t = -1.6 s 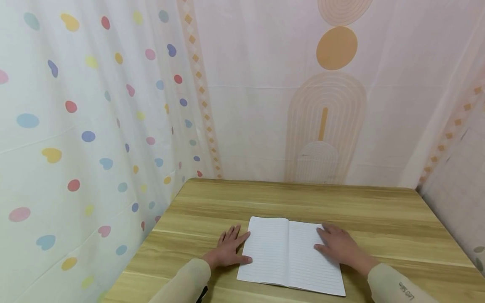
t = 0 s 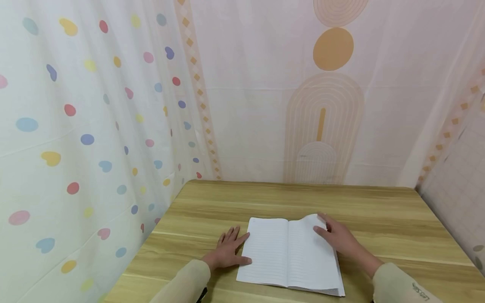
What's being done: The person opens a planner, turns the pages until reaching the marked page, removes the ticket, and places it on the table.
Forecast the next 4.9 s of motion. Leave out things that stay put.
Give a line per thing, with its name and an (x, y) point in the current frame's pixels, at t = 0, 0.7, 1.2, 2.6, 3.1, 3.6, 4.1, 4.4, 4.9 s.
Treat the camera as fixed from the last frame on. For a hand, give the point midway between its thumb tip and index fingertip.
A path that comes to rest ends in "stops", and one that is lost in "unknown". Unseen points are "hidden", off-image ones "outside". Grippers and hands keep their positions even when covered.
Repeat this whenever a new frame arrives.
right hand: (304, 219) (271, 252) (271, 261) (313, 234) (310, 235) (295, 225) (275, 243) (270, 259) (276, 251)

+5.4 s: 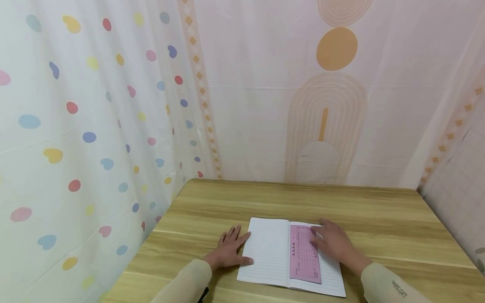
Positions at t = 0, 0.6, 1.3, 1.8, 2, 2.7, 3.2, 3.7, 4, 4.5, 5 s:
pink paper ticket: (305, 253) (304, 250) (328, 239) (357, 240) (365, 242) stops
right hand: (299, 233) (303, 234) (326, 223) (355, 222) (360, 223) (326, 222) (311, 238) (313, 248) stops

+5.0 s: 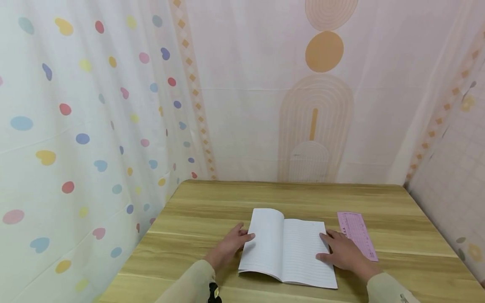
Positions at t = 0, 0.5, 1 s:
left hand: (237, 227) (237, 219) (253, 209)

